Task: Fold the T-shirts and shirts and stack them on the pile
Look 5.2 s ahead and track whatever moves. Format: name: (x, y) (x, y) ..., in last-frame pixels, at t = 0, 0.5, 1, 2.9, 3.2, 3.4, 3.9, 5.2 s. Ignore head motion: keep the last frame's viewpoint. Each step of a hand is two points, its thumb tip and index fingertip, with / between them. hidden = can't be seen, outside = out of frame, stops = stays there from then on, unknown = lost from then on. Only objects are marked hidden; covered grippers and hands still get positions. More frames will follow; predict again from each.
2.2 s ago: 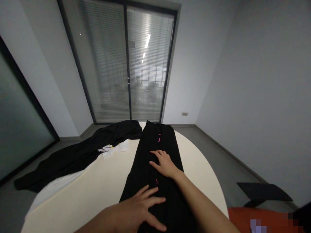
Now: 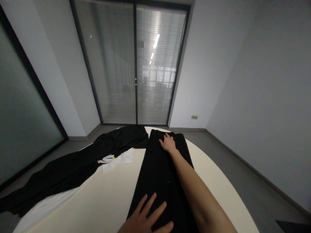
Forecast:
black T-shirt with pink print: (164, 181) (164, 185) (166, 191) hidden (167, 209) (171, 211) (170, 204) (171, 189)
left hand: (158, 231)/(173, 223) outside/(171, 213) outside/(174, 220) unknown
right hand: (160, 140)/(163, 136) (167, 146)/(172, 144) (168, 155)/(170, 152) unknown

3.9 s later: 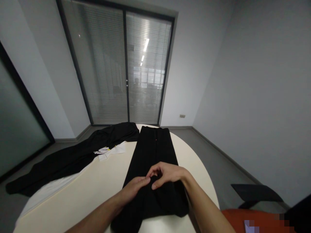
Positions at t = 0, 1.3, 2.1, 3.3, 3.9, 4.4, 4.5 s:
black T-shirt with pink print: (154, 170) (156, 163) (155, 159) (155, 158) (145, 176) stops
left hand: (152, 179)/(155, 188) (139, 180)/(143, 167) (135, 166)/(135, 160) (135, 168)/(135, 165) (113, 200)/(119, 190) (128, 176)/(134, 171) (128, 167)/(133, 164)
right hand: (154, 191)/(147, 181) (158, 168)/(157, 163) (163, 149)/(164, 140) (171, 156)/(174, 143) (165, 173)/(161, 162) (162, 171)/(160, 162) (162, 164)/(159, 157)

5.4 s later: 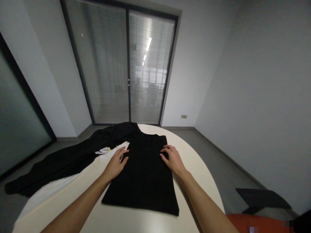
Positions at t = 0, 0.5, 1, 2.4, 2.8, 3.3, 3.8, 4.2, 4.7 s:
black T-shirt with pink print: (144, 172) (144, 169) (142, 184) (144, 187) (144, 187) (144, 187) (144, 182) stops
left hand: (127, 156)/(129, 152) (126, 160)/(128, 159) (129, 169)/(129, 165) (125, 156)/(123, 147) (124, 162)/(122, 154) (125, 153)/(123, 149) (123, 152)/(126, 146) (125, 154)/(126, 144) (124, 162)/(125, 153)
right hand: (162, 154)/(161, 152) (142, 208)/(138, 198) outside (159, 158)/(159, 150) (162, 162)/(161, 156) (162, 152)/(164, 144) (165, 149)/(162, 146) (163, 151)/(160, 147) (165, 158)/(163, 155)

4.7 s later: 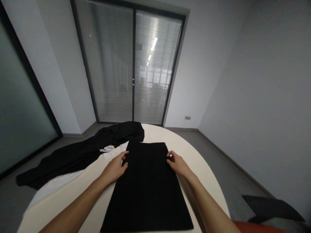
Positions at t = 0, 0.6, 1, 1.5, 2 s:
black T-shirt with pink print: (147, 183) (147, 182) (148, 182) (150, 175) (150, 175)
left hand: (127, 161)/(128, 152) (126, 167)/(127, 157) (125, 165)/(128, 156) (130, 157)/(133, 155) (110, 203)/(129, 170)
right hand: (168, 160)/(167, 156) (154, 167)/(153, 156) (164, 158)/(164, 153) (170, 152)/(167, 149) (165, 157)/(165, 153)

